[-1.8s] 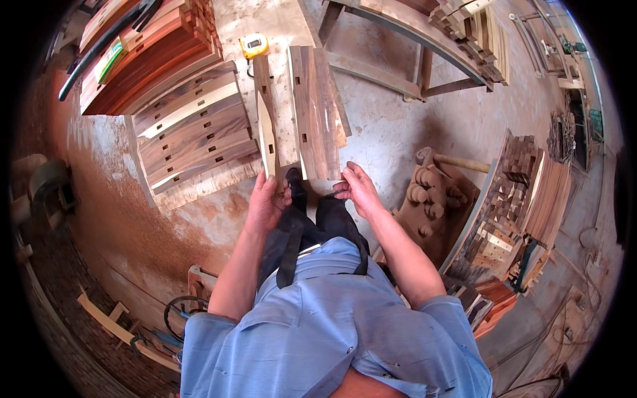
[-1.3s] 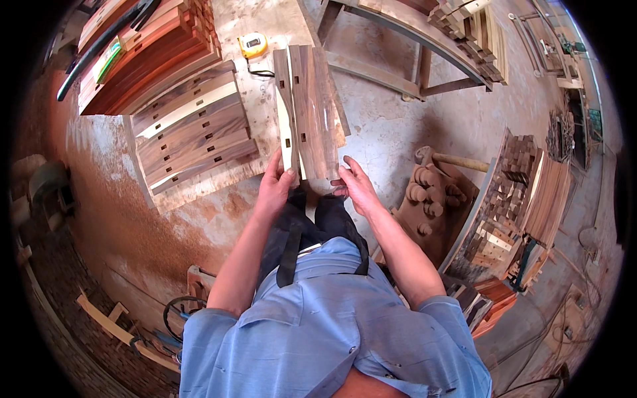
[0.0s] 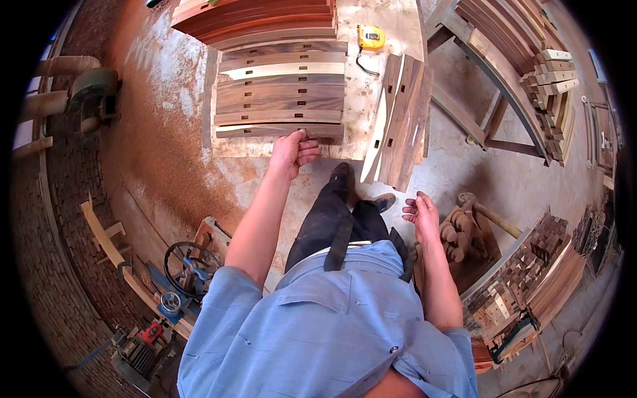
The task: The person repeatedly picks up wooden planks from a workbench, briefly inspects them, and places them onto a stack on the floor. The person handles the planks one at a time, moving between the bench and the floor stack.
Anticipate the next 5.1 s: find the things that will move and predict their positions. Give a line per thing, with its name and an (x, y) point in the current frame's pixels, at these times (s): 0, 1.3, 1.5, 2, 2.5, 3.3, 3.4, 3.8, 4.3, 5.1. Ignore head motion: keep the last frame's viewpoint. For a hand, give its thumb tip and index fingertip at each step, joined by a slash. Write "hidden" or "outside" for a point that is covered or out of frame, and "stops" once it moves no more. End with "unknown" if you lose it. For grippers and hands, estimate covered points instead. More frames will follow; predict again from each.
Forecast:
brown plank with pale streak: (280, 130) (390, 150) (405, 144) (414, 126) (410, 120) stops
brown slotted plank: (279, 116) (279, 116) (279, 116) (279, 116) (277, 115) (287, 149) (298, 154) (323, 143) (364, 120) (491, 261)
left hand: (302, 132)/(306, 139) (386, 195)/(392, 191) (377, 173)/(380, 162) (351, 168)/(349, 155) (305, 119)/(311, 127) (309, 166)/(318, 162) (322, 176)/(329, 171) (341, 171)/(349, 150) (376, 169)/(372, 141) (386, 136)/(386, 124)
right hand: (418, 197)/(416, 192) (389, 206)/(382, 197) (400, 195)/(399, 189) (401, 171)/(418, 166) (398, 167)/(417, 159) (390, 189)/(399, 172) (370, 195)/(381, 173) (360, 201)/(371, 183) (366, 201)/(378, 182) (455, 265)/(449, 263)

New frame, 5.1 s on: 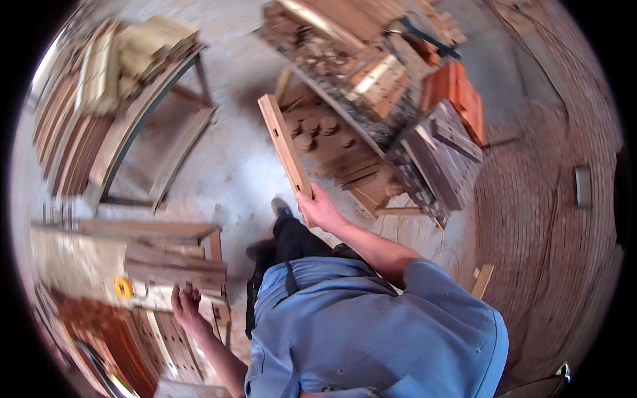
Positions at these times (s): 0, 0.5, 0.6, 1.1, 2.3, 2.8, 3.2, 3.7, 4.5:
brown slotted plank: (286, 147) (398, 96) (402, 89) hidden hidden hidden (393, 87) stops
dark brown slotted plank: hidden hidden hidden hidden (196, 361) (175, 332) (294, 138) (406, 93) hidden
left hand: (183, 293)/(177, 285) (170, 281)/(163, 273) (170, 284)/(164, 276) (190, 320)/(184, 318) (206, 334)/(205, 328) (224, 297)/(203, 282) (211, 277)/(201, 265) (194, 281)/(185, 271) (205, 317)/(203, 312)
right hand: (296, 193)/(298, 195) (368, 118)/(368, 124) (375, 102)/(375, 110) (381, 108)/(385, 107) (246, 212)/(246, 205) (230, 291)/(209, 277) (300, 184)/(295, 181) (382, 106)/(387, 113) (375, 88)/(380, 89)

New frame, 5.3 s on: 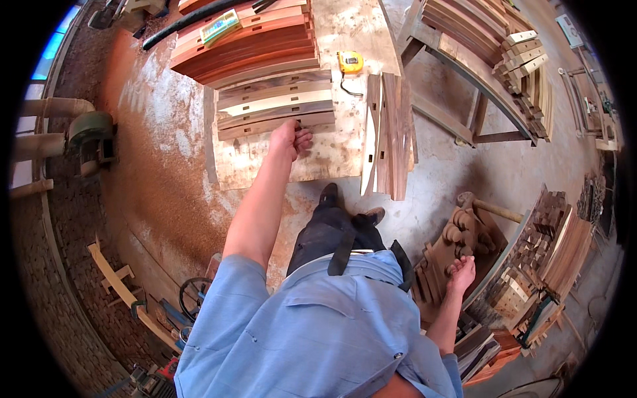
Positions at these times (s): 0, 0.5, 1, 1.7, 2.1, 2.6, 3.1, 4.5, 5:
brown slotted plank: (276, 125) (319, 156) (485, 205) (511, 302) (522, 301) hidden hidden hidden (518, 302)
brown slotted plank: (275, 112) (275, 112) (275, 112) (275, 112) (275, 112) (275, 112) (275, 112) (440, 165) (496, 287)
left hand: (296, 124)/(301, 129) (340, 180)/(346, 177) (404, 192)/(408, 182) (393, 166)/(392, 158) (367, 158)/(362, 145) (318, 183)/(314, 174) (289, 135)/(294, 139) (388, 187)/(393, 177) (389, 136)/(391, 128)
right hand: (472, 256)/(466, 256) (410, 220)/(425, 201) (446, 232)/(443, 225) (498, 289)/(495, 287) (516, 284)/(508, 292) (510, 264)/(506, 270) (517, 289)/(508, 289) (439, 216)/(440, 208) (489, 284)/(485, 286)

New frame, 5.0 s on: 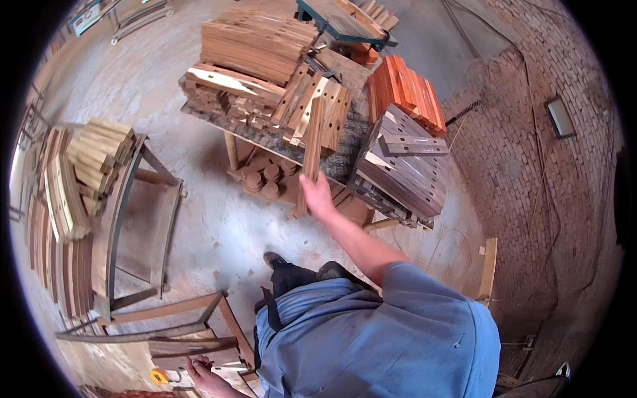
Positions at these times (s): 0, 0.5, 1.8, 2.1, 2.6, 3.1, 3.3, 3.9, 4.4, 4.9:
brown slotted plank: (312, 151) (322, 103) hidden hidden hidden hidden hidden hidden hidden hidden
cream-faced slotted plank: hidden hidden outside outside outside (193, 388) (190, 376) (189, 359) (182, 352) (184, 346)
left hand: (194, 362)/(188, 355) (200, 362)/(193, 357) (204, 394)/(205, 388) (217, 397)/(212, 393) (227, 383)/(222, 379) (223, 376)/(209, 361) (209, 370)/(200, 352) (204, 351)/(201, 336) (200, 341)/(194, 334) (198, 340)/(190, 330)
right hand: (305, 176)/(311, 173) (311, 121)/(314, 120) (288, 181)/(292, 187) (269, 198)/(272, 203) (231, 363)/(207, 361) (229, 363)/(223, 356) (226, 349)/(232, 355) (231, 337)/(235, 339) (221, 331)/(224, 335) (217, 323)/(225, 335)

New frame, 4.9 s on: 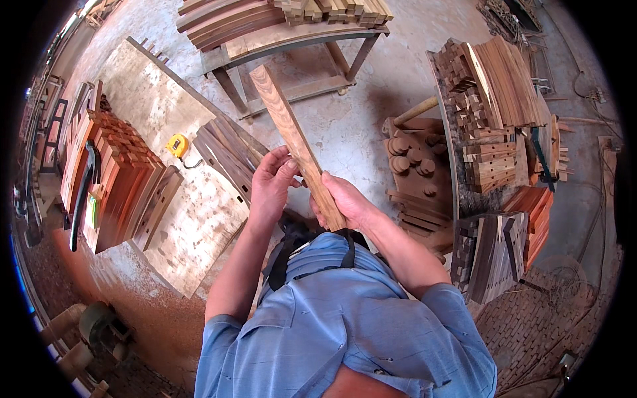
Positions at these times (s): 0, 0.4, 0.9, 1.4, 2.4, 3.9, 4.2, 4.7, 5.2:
brown plank with pale streak: (238, 159) (238, 159) (238, 159) (238, 159) (235, 168) (213, 177) (317, 135) (476, 182) (510, 165)
cream-faced slotted plank: (298, 145) (277, 141) (266, 152) (253, 147) (269, 156) (243, 170) (241, 165) stops
left hand: (293, 161)/(292, 149) (287, 163)/(290, 151) (286, 171)/(278, 165) (261, 202)/(253, 195) (262, 193)/(252, 187) (224, 202)/(242, 189) (308, 195)/(306, 164) (277, 182)/(276, 171) (266, 184)/(262, 175)
right hand: (323, 171)/(307, 187) (304, 195)/(306, 177) (302, 201)/(302, 177) (279, 184)/(285, 174) (283, 176)/(290, 172) (250, 184)/(255, 172) (319, 148)/(303, 153) (456, 180)/(452, 181) (497, 163)/(493, 170)

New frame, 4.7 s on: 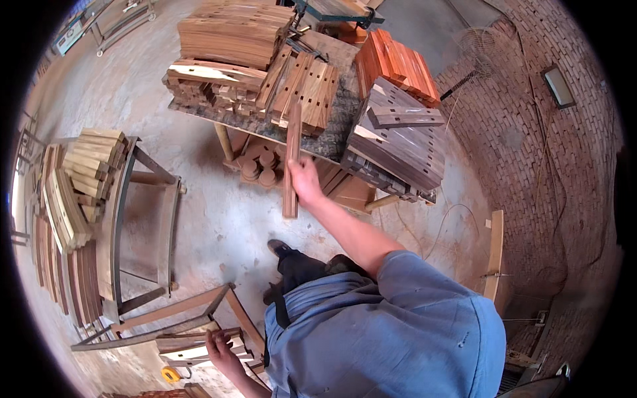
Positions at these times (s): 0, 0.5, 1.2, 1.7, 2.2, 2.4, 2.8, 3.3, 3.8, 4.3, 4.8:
brown plank with pale streak: (293, 159) (308, 85) hidden hidden (235, 175) hidden hidden hidden hidden hidden hidden
tan slotted plank: outside outside outside outside outside outside outside outside outside outside (202, 332)
left hand: (217, 336)/(210, 329) (217, 342)/(211, 337) (235, 335)/(231, 333) (241, 351)/(238, 348) (252, 363)/(246, 359) (254, 377)/(248, 375) outside (218, 397)/outside outside (232, 390)/(222, 390) outside
right hand: (292, 159)/(293, 161) (307, 87)/(313, 94) (278, 114)/(282, 97) (280, 104)/(285, 84) (233, 323)/(217, 308) (231, 342)/(212, 328) (231, 338)/(211, 325) (239, 312)/(229, 301) (238, 308)/(227, 297) (245, 372)/(222, 369) (233, 331)/(230, 324)

